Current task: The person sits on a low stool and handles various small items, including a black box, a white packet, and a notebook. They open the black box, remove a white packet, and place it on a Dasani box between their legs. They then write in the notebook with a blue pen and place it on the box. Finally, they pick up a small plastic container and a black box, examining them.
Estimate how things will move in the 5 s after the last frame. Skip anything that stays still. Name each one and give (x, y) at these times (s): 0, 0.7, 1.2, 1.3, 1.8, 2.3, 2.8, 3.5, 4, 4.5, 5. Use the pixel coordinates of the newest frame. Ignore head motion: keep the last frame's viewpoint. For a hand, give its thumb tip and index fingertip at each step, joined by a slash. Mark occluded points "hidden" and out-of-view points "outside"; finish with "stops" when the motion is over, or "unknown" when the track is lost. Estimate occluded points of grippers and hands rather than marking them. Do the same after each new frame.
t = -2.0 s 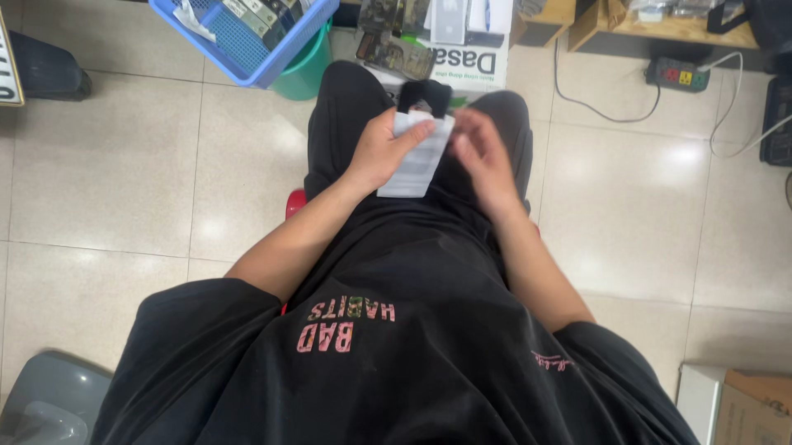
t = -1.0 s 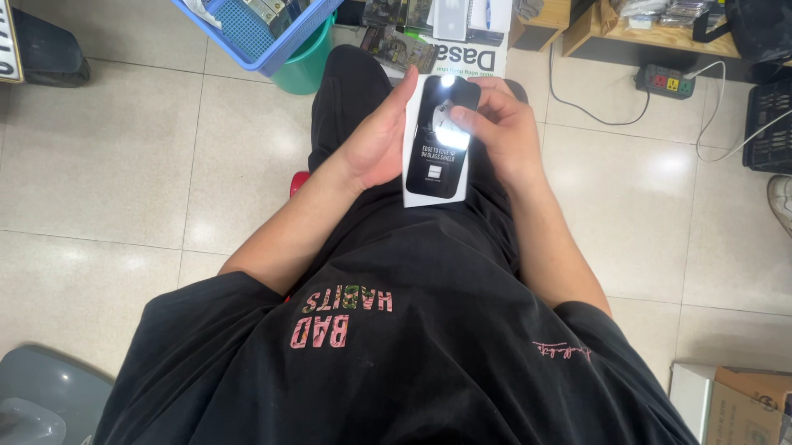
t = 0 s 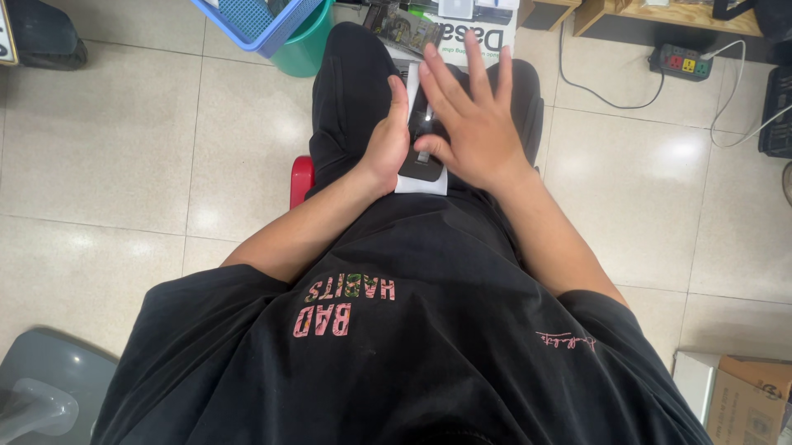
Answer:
black glass screen protector: (426, 126) (421, 93) (419, 103) (412, 94) (401, 71) (399, 84) (407, 94) (430, 101) (433, 111) (429, 114) (435, 116)
white protector sleeve: (418, 155) (413, 154) (412, 161) (401, 150) (417, 125) (413, 141) (412, 156) (423, 167) (419, 177) stops
left hand: (398, 83)/(431, 108) (408, 50)/(450, 76) (405, 62)/(442, 84) (385, 55)/(436, 66) (351, 41)/(425, 46) (344, 61)/(428, 66) (367, 73)/(438, 78) (395, 81)/(460, 109) (406, 89)/(459, 139) (405, 87)/(454, 142) (405, 92)/(463, 132)
right hand: (416, 156)/(420, 72) (452, 193)/(430, 128) (431, 193)/(418, 124) (426, 206)/(410, 148) (435, 175)/(425, 138) (425, 172)/(431, 95) (409, 178)/(409, 100) (444, 135)/(462, 54) (451, 132)/(458, 58) (434, 149)/(443, 64) (512, 68)/(509, 37)

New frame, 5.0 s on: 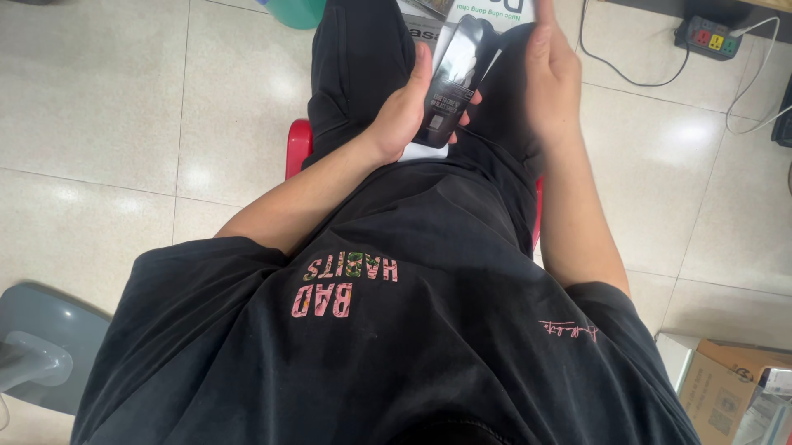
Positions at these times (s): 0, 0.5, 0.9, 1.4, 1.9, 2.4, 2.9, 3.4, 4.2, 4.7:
black glass screen protector: (453, 82) (461, 89) (455, 84) (459, 89) (445, 76) (452, 71) (505, 51) (470, 86) (452, 79) (466, 94)
white protector sleeve: (424, 151) (424, 154) (426, 151) (426, 155) (425, 147) (424, 138) (447, 60) (450, 144) (436, 136) (441, 147)
left hand: (422, 52)/(481, 102) (431, 60)/(487, 107) (421, 52)/(482, 109) (420, 55)/(485, 112) (409, 44)/(475, 94) (420, 53)/(473, 93) (469, 105)/(463, 36) (449, 27)/(515, 86) (440, 34)/(474, 49) (449, 58)/(495, 102)
right hand: (545, 32)/outside (565, 27)/outside (557, 18)/(539, 1) (540, 13)/outside (434, 115)/(500, 3) (539, 25)/(528, 42) (537, 20)/(517, 31) (491, 26)/(500, 25) (412, 147)/(457, 7) unknown

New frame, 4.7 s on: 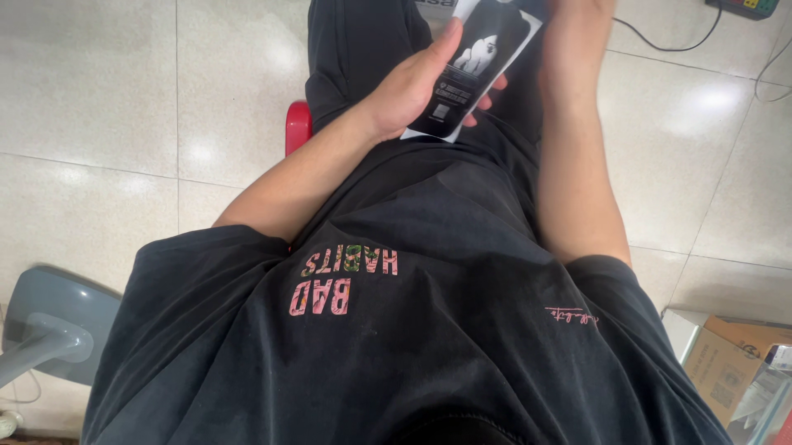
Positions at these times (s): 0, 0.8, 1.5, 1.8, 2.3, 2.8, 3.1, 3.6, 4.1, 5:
black glass screen protector: (473, 68) (435, 50) (479, 48) (547, 15) outside (557, 13) (523, 27) outside hidden hidden
white protector sleeve: (445, 127) (416, 117) (437, 105) (441, 57) (448, 28) (451, 33) (475, 47) (463, 41) outside outside
left hand: (454, 29)/(504, 77) outside/(440, 6) (472, 51)/(496, 68) (457, 34)/(469, 52) (454, 43)/(458, 39) (464, 54)/(467, 35) (490, 63)/(493, 58) (485, 35)/(483, 28) outside outside

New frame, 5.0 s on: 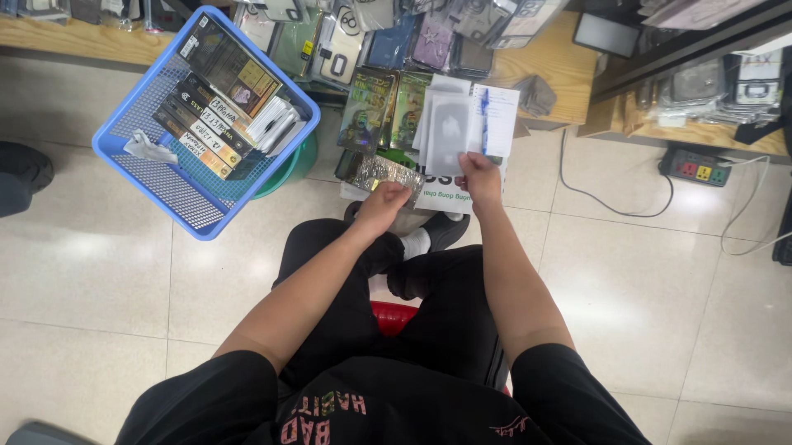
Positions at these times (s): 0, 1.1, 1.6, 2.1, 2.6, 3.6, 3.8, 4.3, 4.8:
stack of white sleeves: (441, 105) (441, 105) (441, 105) (441, 105) (438, 128) (427, 206) (420, 234) (380, 291) (377, 373)
glossy black holographic box: (385, 178) (405, 186) (372, 182) stops
left hand: (418, 191)/(406, 191) (394, 184)/(367, 187) (382, 177)/(346, 164) (442, 136)/(416, 119) (450, 150)/(427, 144) (435, 182)/(423, 169) (430, 221)/(420, 208) (395, 331)/(382, 287) (385, 420)/(387, 378)
right hand: (463, 159)/(464, 159) (423, 190)/(439, 190) (450, 163)/(459, 176) (453, 156)/(459, 170) (440, 156)/(449, 162) (421, 238)/(442, 219) (418, 268)/(440, 247) (388, 402)/(389, 367) outside/(385, 432)

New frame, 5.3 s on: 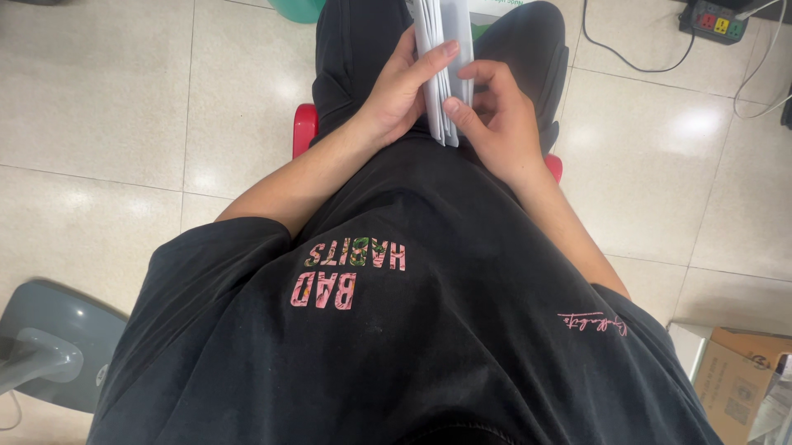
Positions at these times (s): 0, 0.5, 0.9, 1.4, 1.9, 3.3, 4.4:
stack of white sleeves: (444, 68) (447, 69) (454, 69) (455, 72) (449, 68) (512, 107) (539, 75)
glossy black holographic box: outside outside outside outside outside outside (406, 41)
left hand: (454, 55)/(449, 26) (451, 53)/(449, 25) (452, 54)/(448, 25) (454, 55)/(451, 29) (459, 59)/(443, 26) (467, 31)/outside outside
right hand: (453, 106)/(464, 84) (466, 100)/(467, 82) (480, 101)/(478, 79) (478, 103)/(478, 84) (450, 110)/(488, 49) (542, 122)/(532, 113) (564, 107)/(561, 87)

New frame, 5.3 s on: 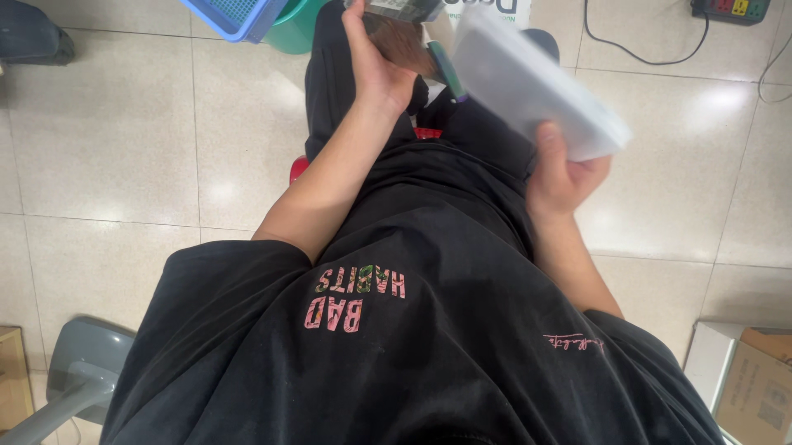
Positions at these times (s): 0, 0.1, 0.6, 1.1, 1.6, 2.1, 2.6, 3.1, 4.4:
stack of white sleeves: (535, 84) (550, 73) (519, 75) (521, 88) (461, 51) (449, 76) hidden hidden hidden
glossy black holographic box: (408, 37) (415, 33) (410, 28) (432, 46) (435, 71) (437, 89) (446, 91) (424, 74) (436, 90)
left hand: (365, 3)/(401, 5) (369, 2)/(409, 2) outside (377, 1)/outside (393, 39)/(440, 46) (402, 43)/(449, 59) (416, 50)/(449, 74) (394, 50)/(433, 58) (400, 53)/(450, 58)
right hand: (551, 131)/(574, 111) (562, 125)/(590, 102) (535, 121)/(557, 100) (516, 114)/(539, 89) (480, 114)/(487, 85) (452, 132)/(466, 93) (455, 124)/(473, 97) (466, 127)/(464, 99) (458, 122)/(443, 122)

